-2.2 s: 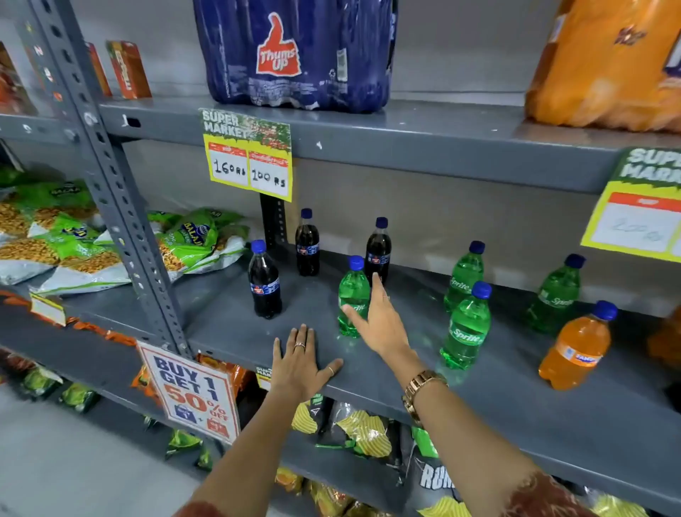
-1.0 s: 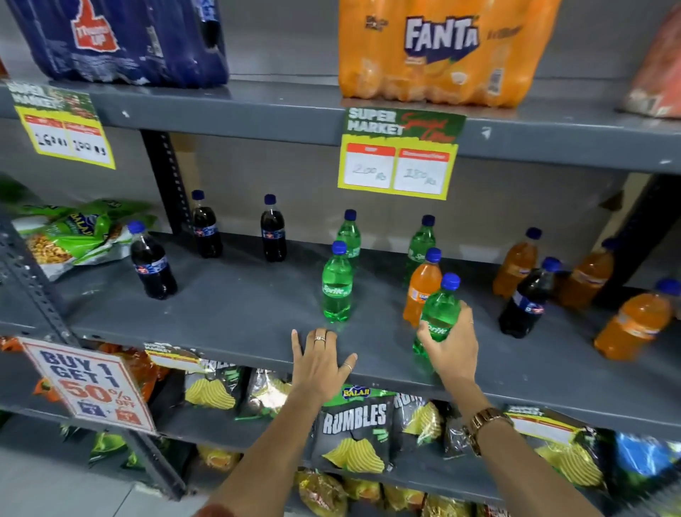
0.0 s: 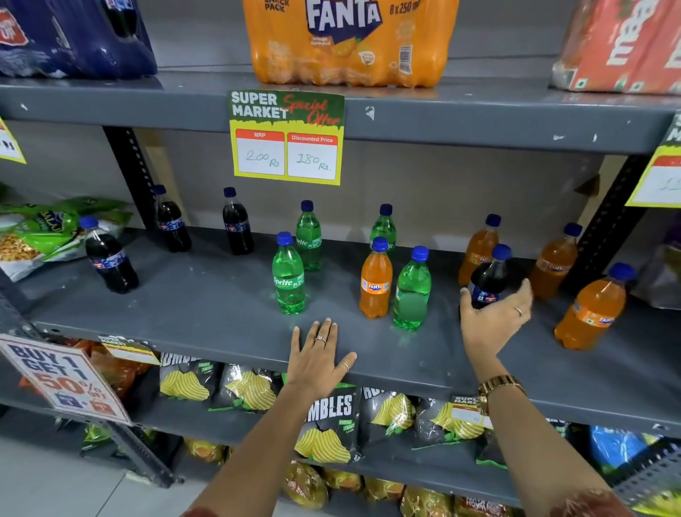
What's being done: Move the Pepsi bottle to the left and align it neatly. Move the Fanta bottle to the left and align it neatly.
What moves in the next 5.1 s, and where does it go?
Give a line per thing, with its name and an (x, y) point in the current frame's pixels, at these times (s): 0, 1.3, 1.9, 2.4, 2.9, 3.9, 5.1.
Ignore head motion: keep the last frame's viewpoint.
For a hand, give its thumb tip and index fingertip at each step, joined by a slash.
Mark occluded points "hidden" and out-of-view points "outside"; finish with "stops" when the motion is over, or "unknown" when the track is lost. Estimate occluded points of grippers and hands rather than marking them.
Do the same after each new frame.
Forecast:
dark Pepsi bottle: (487, 281) (272, 297) (216, 269) (203, 261) stops
orange Fanta bottle: (376, 280) (376, 280) (376, 280) (376, 280) (376, 280) (374, 275) (491, 307)
left hand: (351, 349)/(332, 317) (172, 339)/(173, 301) (158, 332)/(156, 297) (159, 331)/(157, 297) (166, 326)/(157, 298) (282, 342)/(267, 318) (384, 354)/(373, 329)
right hand: (468, 292)/(518, 282) (243, 309)/(274, 293) (191, 281)/(223, 264) (182, 276)/(217, 258) (195, 277)/(226, 267) (357, 277)/(396, 248) (490, 308)/(521, 278)

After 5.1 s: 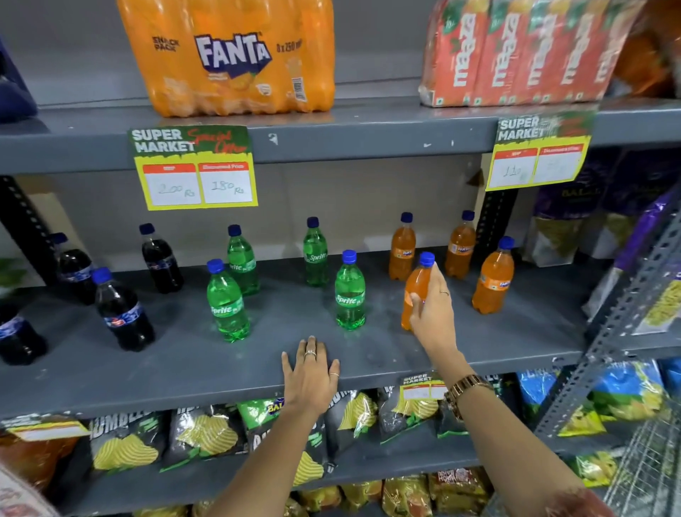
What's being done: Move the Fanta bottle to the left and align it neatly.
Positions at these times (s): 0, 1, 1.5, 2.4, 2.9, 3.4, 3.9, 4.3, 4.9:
green Sprite bottle: (349, 291) (349, 291) (349, 291) (316, 294) stops
orange Fanta bottle: (417, 292) (419, 277) (418, 280) (418, 280) (418, 280) (418, 280) (421, 284) stops
left hand: (334, 356)/(320, 336) (338, 356)/(317, 330) (328, 364)/(297, 333) (310, 369)/(290, 332) (318, 369)/(293, 335) (349, 359)/(341, 337) (351, 358)/(343, 334) (362, 354)/(354, 332) (400, 348)/(387, 323)
right hand: (415, 293)/(434, 262) (409, 281)/(431, 256) (341, 317)/(354, 286) (315, 334)/(322, 307) (338, 331)/(340, 301) (411, 312)/(433, 303) (407, 312)/(430, 295) (433, 313)/(461, 297) (474, 298)/(512, 288)

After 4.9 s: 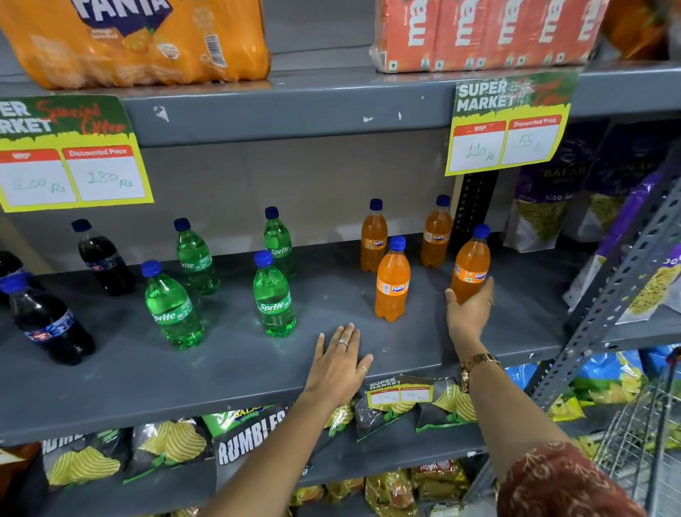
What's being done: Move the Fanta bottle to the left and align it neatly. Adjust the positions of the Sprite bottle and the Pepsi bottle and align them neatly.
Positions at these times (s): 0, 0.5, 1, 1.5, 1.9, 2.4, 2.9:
green Sprite bottle: (272, 295) (272, 295) (272, 295) (272, 295) (272, 295) (271, 291) (246, 299)
left hand: (367, 350)/(355, 322) (367, 350)/(356, 321) (348, 355)/(331, 326) (235, 388)/(222, 386) (152, 398)/(149, 384) (125, 403)/(125, 392) (72, 406)/(73, 391)
right hand: (449, 291)/(490, 279) (454, 296)/(494, 282) (424, 305)/(431, 295) (303, 321)/(308, 324) (226, 330)/(236, 321) (261, 317)/(294, 298) (170, 322)/(188, 312)

